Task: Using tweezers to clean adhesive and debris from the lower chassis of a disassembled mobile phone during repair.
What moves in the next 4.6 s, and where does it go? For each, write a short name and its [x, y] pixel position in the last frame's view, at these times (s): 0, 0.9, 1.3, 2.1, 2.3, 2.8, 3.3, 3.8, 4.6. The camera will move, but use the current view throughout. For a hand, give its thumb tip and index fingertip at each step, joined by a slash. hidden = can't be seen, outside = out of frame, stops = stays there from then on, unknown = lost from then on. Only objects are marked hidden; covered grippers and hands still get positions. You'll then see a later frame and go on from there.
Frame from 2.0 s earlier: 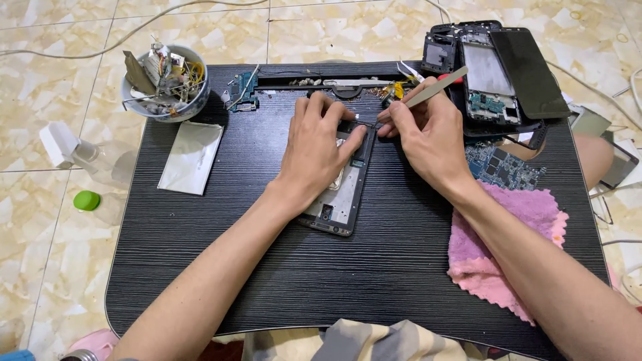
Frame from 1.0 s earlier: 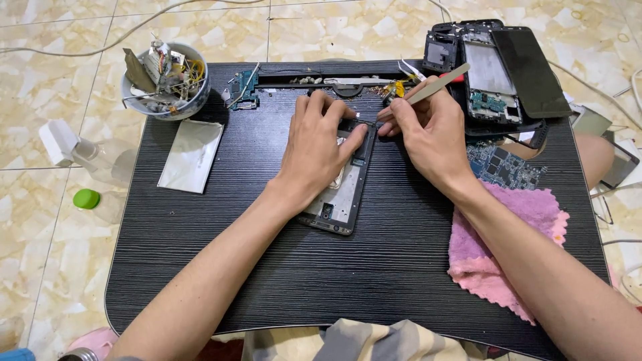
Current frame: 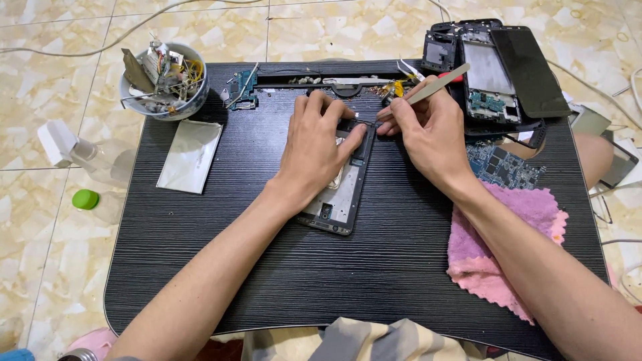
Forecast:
metal tweezers: [422, 93] [420, 92] [422, 94] [422, 95] [422, 94] [435, 91] [447, 89] stops
left hand: [361, 127]/[349, 119] [362, 127]/[349, 119] [361, 127]/[349, 119] [362, 127]/[349, 119] [361, 127]/[349, 118] [364, 130]/[359, 123] [379, 125]/[372, 124] [377, 119]/[380, 116] [361, 126]/[368, 121]
right hand: [397, 100]/[396, 103] [397, 103]/[397, 105] [397, 100]/[396, 103] [397, 100]/[396, 103] [397, 100]/[398, 104] [413, 93]/[414, 96] [424, 87]/[428, 91] stops

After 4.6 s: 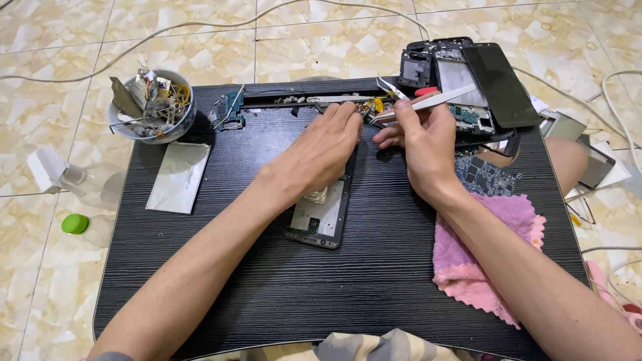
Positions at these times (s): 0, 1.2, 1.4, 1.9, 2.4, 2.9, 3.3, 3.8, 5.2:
metal tweezers: [422, 104] [413, 106] [416, 105] [417, 106] [420, 104] [418, 106] [414, 106] [407, 122] [399, 135]
left hand: [344, 141]/[351, 136] [305, 125]/[302, 116] [321, 126]/[317, 125] [353, 141]/[352, 139] [361, 134]/[358, 132] [354, 132]/[348, 128] [334, 130]/[330, 133] [333, 128]/[325, 121] [336, 134]/[332, 137]
right hand: [402, 101]/[405, 105] [392, 104]/[394, 108] [394, 105]/[396, 107] [393, 105]/[396, 108] [399, 101]/[400, 104] [398, 102]/[400, 106] [393, 104]/[396, 107] [366, 127]/[377, 130] [365, 131]/[374, 141]

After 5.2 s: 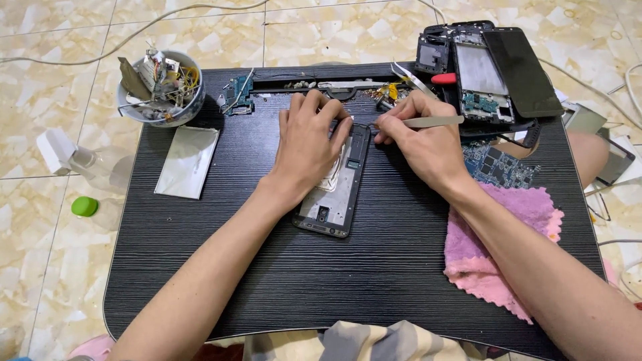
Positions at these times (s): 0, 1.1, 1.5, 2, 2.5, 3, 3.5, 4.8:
metal tweezers: [416, 122] [416, 121] [410, 124] [418, 121] [420, 124] [415, 133] [402, 128] [402, 126]
black phone chassis with silver plate: [332, 179] [332, 179] [332, 179] [341, 182] [343, 183] stops
left hand: [349, 121]/[344, 124] [350, 121]/[344, 123] [349, 120]/[344, 124] [340, 126]/[334, 126] [360, 139]/[353, 123] [343, 137]/[340, 125] stops

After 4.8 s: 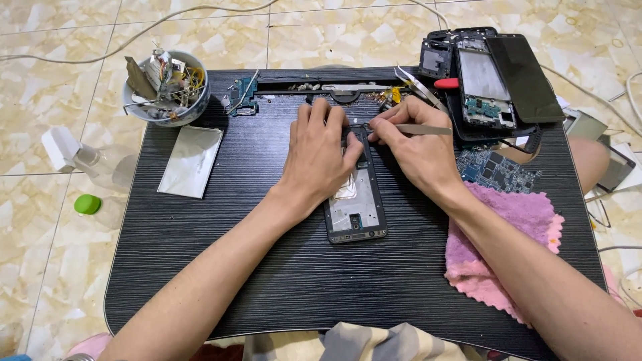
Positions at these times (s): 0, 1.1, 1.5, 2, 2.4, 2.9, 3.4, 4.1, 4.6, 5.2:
metal tweezers: [406, 128] [413, 125] [415, 124] [420, 123] [408, 129] [402, 135] [405, 131] [401, 133] [407, 131] [407, 129]
left hand: [351, 138]/[343, 130] [348, 137]/[346, 126] [360, 128]/[359, 124] [341, 110]/[343, 115] [349, 124]/[347, 125] stops
right hand: [379, 122]/[384, 131] [379, 118]/[389, 129] [378, 115]/[389, 126] [382, 113]/[393, 125] [376, 124]/[385, 130] [371, 133]/[383, 129] [371, 130]/[378, 129] [371, 133]/[380, 130] [372, 129]/[381, 129] [374, 125]/[380, 126]

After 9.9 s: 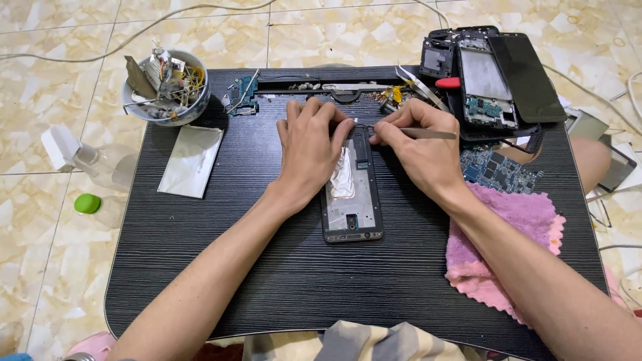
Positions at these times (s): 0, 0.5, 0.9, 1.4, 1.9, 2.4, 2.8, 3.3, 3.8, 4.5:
metal tweezers: [410, 132] [408, 131] [409, 131] [410, 129] [413, 125] [412, 124] [417, 124] [407, 128] [401, 130] [398, 136]
black phone chassis with silver plate: [349, 183] [349, 183] [349, 183] [349, 183] [349, 183] [349, 183] [349, 183] [349, 183] [349, 183] [363, 183]
left hand: [351, 123]/[344, 126] [352, 121]/[346, 125] [353, 121]/[345, 126] [353, 121]/[345, 125] [350, 121]/[346, 125] [358, 127]/[357, 126] [335, 110]/[337, 115] [346, 118]/[344, 123] [348, 117]/[343, 123] [347, 122]/[339, 127]

